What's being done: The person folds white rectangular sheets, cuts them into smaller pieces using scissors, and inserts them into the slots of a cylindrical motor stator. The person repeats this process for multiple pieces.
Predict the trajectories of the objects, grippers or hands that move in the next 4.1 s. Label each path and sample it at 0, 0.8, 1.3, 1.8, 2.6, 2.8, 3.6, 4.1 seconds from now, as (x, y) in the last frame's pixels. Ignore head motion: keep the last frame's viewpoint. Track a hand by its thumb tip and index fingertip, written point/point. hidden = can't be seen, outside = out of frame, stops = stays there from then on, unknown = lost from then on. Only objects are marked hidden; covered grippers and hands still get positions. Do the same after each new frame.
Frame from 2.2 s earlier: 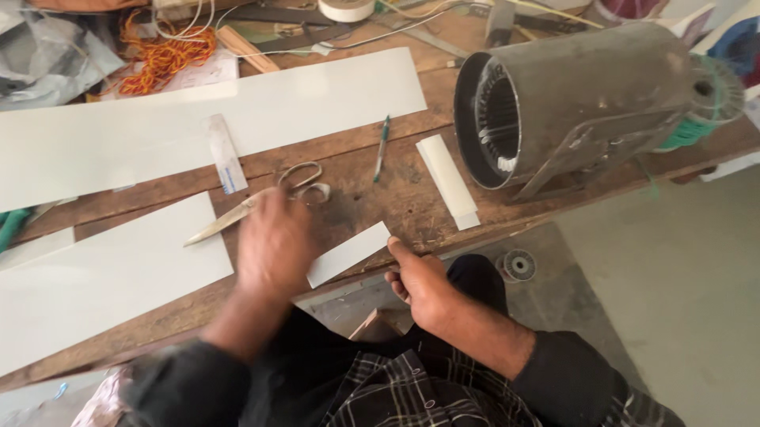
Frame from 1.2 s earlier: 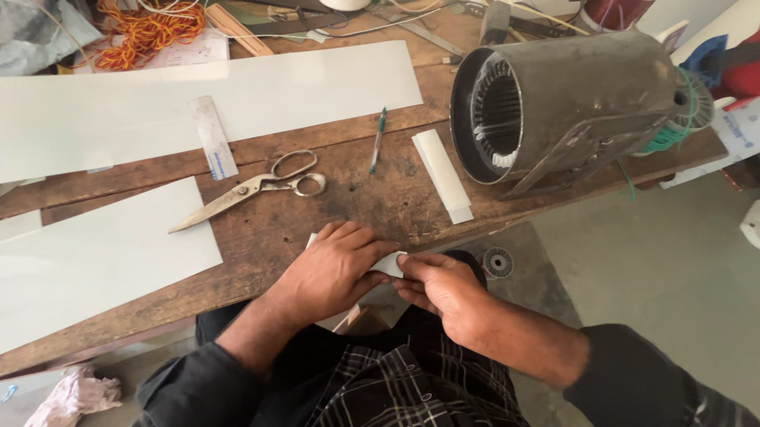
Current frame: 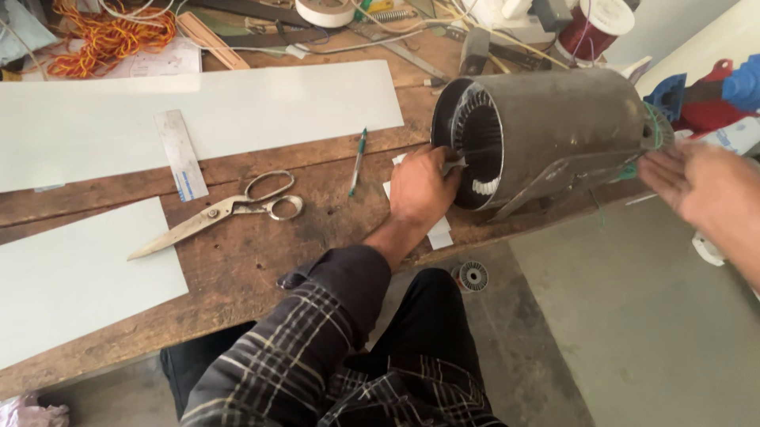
right hand: (660, 139)/(644, 129) (613, 98)/(621, 107) (613, 103)/(632, 112) (610, 103)/(619, 110) (607, 106)/(623, 110) stops

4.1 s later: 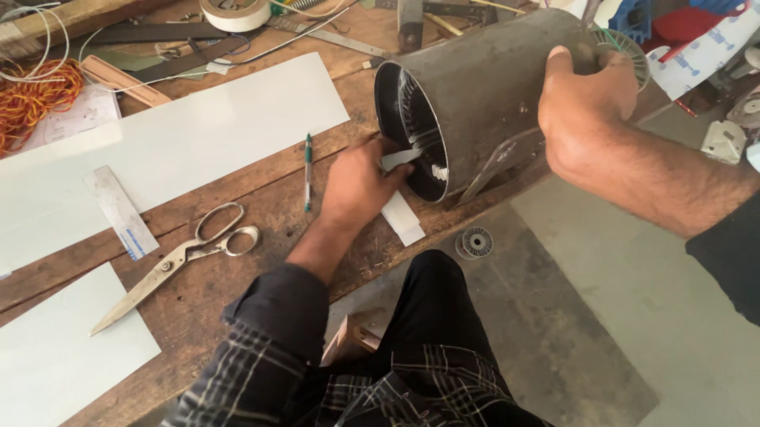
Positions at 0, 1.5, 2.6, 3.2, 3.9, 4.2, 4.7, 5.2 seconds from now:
small white paper strip: (398, 158) hidden hidden (359, 238) (360, 327) (349, 351) (357, 338) (365, 335)
left hand: (408, 167)/(397, 151) (414, 156)/(403, 157) (388, 176)/(386, 161) (371, 290)/(364, 268) (295, 331)/(302, 323) (311, 333)/(304, 327) (323, 336)/(324, 331) (330, 332)/(332, 332)
right hand: (562, 49)/(585, 51) (559, 53)/(578, 53) (575, 13)/(556, 37) (584, 48)/(573, 53) (352, 297)/(335, 312) (331, 319)/(320, 325) (345, 327)/(340, 330) (347, 329)/(343, 332)

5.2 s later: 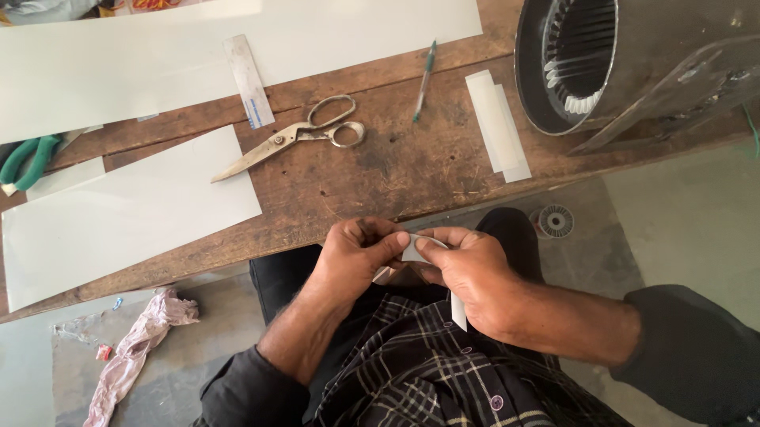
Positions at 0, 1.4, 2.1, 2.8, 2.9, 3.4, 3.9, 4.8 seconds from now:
small white paper strip: (437, 251) (440, 243) (439, 241) (444, 236) (442, 236) (443, 234) (425, 245) (441, 230)
left hand: (405, 237)/(406, 239) (399, 230)/(391, 230) (398, 222)/(390, 217) (397, 224)/(399, 227) (399, 224)/(396, 226) (393, 220)/(397, 223) (390, 202)/(380, 190) (391, 202)/(389, 194)
right hand: (421, 241)/(415, 244) (415, 233)/(406, 232) (414, 227)/(408, 225) (420, 221)/(413, 219) (418, 221)/(411, 219) (417, 220)/(412, 217) (409, 214)/(407, 221) (420, 175)/(405, 195)

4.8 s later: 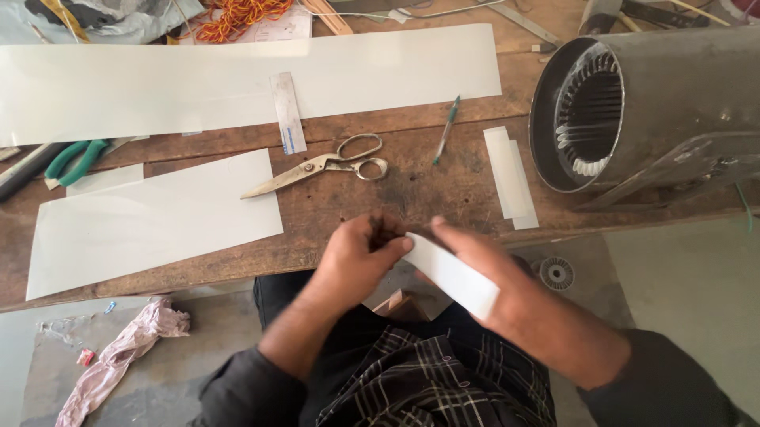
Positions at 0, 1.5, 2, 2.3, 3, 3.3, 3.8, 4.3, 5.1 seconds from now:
small white paper strip: (451, 274) (457, 288) (458, 286) (453, 275) (454, 275) (453, 274) (454, 276) (456, 276) (426, 241)
left hand: (407, 242)/(404, 234) (414, 243)/(409, 241) (414, 249)/(409, 252) (413, 249)/(408, 251) (412, 252)/(412, 254) (415, 247)/(407, 243) (414, 246)/(408, 244) (412, 247)/(404, 246) (388, 231)/(397, 220)
right hand: (435, 219)/(418, 236) (425, 251)/(421, 252) (423, 255)/(419, 257) (425, 261)/(424, 259) (428, 258)/(427, 257) (428, 255)/(423, 254) (431, 251)/(426, 249) (434, 249)/(432, 247) (461, 246)/(451, 254)

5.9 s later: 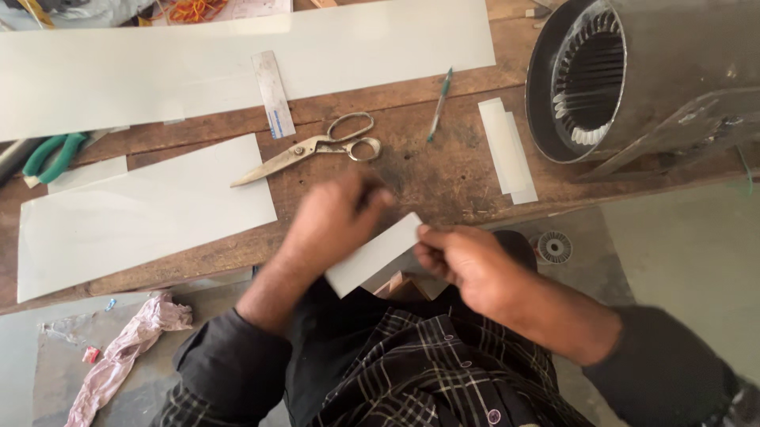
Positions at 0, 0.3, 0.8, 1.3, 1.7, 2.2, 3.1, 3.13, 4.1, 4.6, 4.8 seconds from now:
small white paper strip: (374, 255) (395, 238) (388, 222) (405, 217) (414, 213) (420, 214) (407, 217) (409, 214) (421, 197) stops
large metal scissors: (310, 147) (312, 147) (351, 175) (385, 195) (388, 196) (387, 198) (378, 185) (377, 186) (337, 215) (333, 222) (324, 213)
left hand: (378, 195)/(369, 186) (323, 154)/(305, 133) (370, 182)/(362, 189) (418, 198)/(394, 188) (424, 194)/(400, 182) (424, 192)/(400, 181) (420, 186)/(393, 176) (420, 187)/(393, 174) (370, 209)/(348, 200) (364, 211)/(344, 201) (364, 206)/(341, 192)
right hand: (425, 235)/(421, 245) (442, 223)/(438, 231) (431, 203)/(421, 216) (436, 209)/(426, 223) (435, 210)/(426, 222) (437, 207)/(427, 218) (437, 210)/(428, 222) (437, 209)/(428, 221) (394, 216)/(390, 224) (382, 222)/(374, 237) (384, 222)/(378, 240)

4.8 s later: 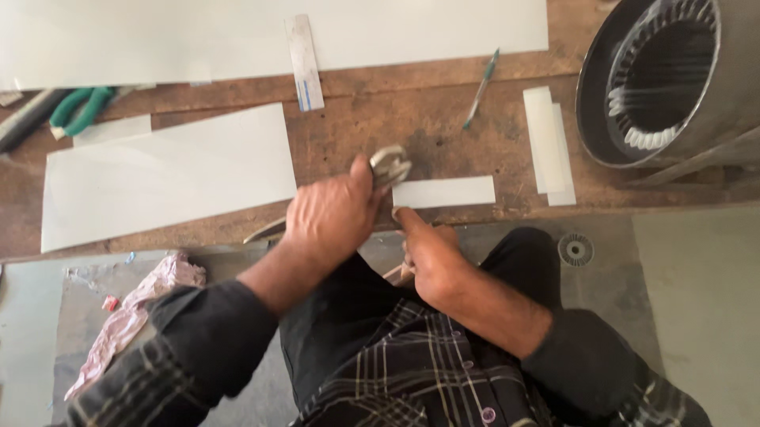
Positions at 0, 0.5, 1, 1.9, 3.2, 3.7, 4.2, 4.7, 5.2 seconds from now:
small white paper strip: (444, 192) (449, 203) (450, 219) (449, 209) (434, 184) (434, 184) (433, 185) (424, 185) (404, 200)
large metal scissors: (341, 198) (333, 197) (343, 193) (357, 193) (342, 195) (335, 194) (335, 193) (330, 185) (309, 198)
left hand: (383, 194)/(360, 176) (375, 194)/(353, 184) (386, 182)/(363, 176) (403, 191)/(375, 182) (380, 192)/(359, 181) (374, 185)/(353, 171) (375, 188)/(353, 172) (385, 189)/(346, 167) (370, 192)/(332, 176)
right hand: (402, 212)/(394, 229) (398, 213)/(405, 232) (400, 212)/(405, 234) (408, 218)/(407, 223) (392, 201)/(387, 216) (395, 204)/(394, 228) (393, 202)/(393, 225) (404, 204)/(408, 219) (447, 205)/(448, 217)

